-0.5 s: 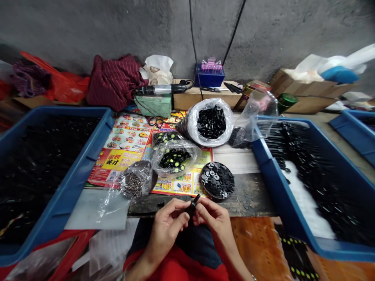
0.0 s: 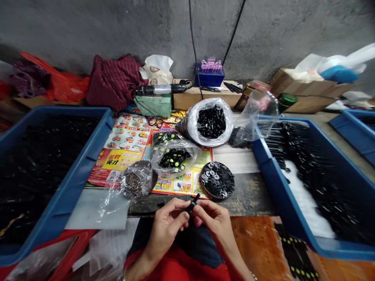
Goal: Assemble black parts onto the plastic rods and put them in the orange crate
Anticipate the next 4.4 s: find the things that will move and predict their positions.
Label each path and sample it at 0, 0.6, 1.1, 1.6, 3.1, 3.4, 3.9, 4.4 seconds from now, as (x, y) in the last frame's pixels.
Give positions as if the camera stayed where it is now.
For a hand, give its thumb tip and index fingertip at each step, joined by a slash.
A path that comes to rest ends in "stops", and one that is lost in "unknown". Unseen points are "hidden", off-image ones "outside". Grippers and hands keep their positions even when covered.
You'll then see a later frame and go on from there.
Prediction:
black rod assembly with green dot: (192, 205) (196, 206) (195, 206) (195, 207) (201, 216) (198, 214) (203, 212) (203, 212)
left hand: (190, 212)/(192, 206) (194, 213)/(192, 209) (195, 214)/(192, 209) (195, 213)/(192, 208) (200, 223)/(200, 221) (199, 219)/(196, 215) (199, 220)/(199, 215) (192, 221)/(196, 215)
right hand: (194, 207)/(192, 210) (201, 202)/(198, 198) (197, 204)/(193, 204) (223, 200)/(218, 195) (202, 213)/(204, 232) (202, 211)/(201, 227) (205, 210)/(206, 213) (196, 220)/(194, 207)

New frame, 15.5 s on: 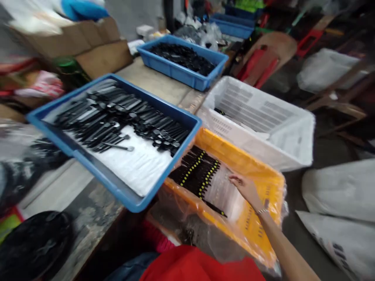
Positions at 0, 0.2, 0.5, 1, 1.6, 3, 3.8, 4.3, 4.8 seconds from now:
black plastic rod with round end: (120, 147) (120, 147) (120, 147) (106, 151) outside outside outside outside outside
right hand: (231, 179)/(228, 179) (217, 170)/(215, 166) (127, 164)/(129, 164) (102, 161)/(106, 156) outside outside outside outside outside

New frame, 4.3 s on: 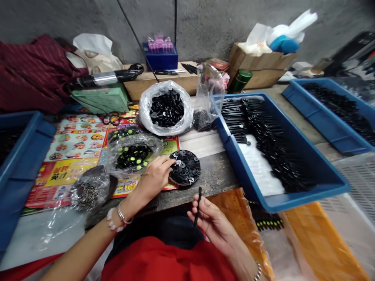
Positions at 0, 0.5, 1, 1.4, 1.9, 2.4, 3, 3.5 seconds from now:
black plastic rod with round end: (198, 206) (201, 205) (194, 206) (194, 202) (193, 212) (191, 212) (190, 215) (191, 216)
left hand: (171, 167)/(178, 164) (185, 209)/(188, 216) (186, 224)/(182, 243) (184, 218)/(185, 226) (174, 174)/(180, 173) (175, 175)/(178, 175) (175, 174)/(180, 169) (178, 174)/(180, 176)
right hand: (198, 203)/(196, 197) (202, 200)/(202, 198) (193, 204)/(194, 201) (195, 197)/(197, 194) (192, 207)/(188, 203) (189, 209)/(185, 204) stops

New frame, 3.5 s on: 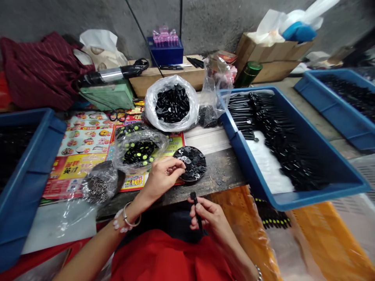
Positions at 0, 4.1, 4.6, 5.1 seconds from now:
black plastic rod with round end: (197, 211) hidden (169, 238) (172, 223)
black plastic handle piece: hidden outside outside (66, 239)
left hand: (183, 170)/(185, 172) outside outside (74, 218)/(92, 212)

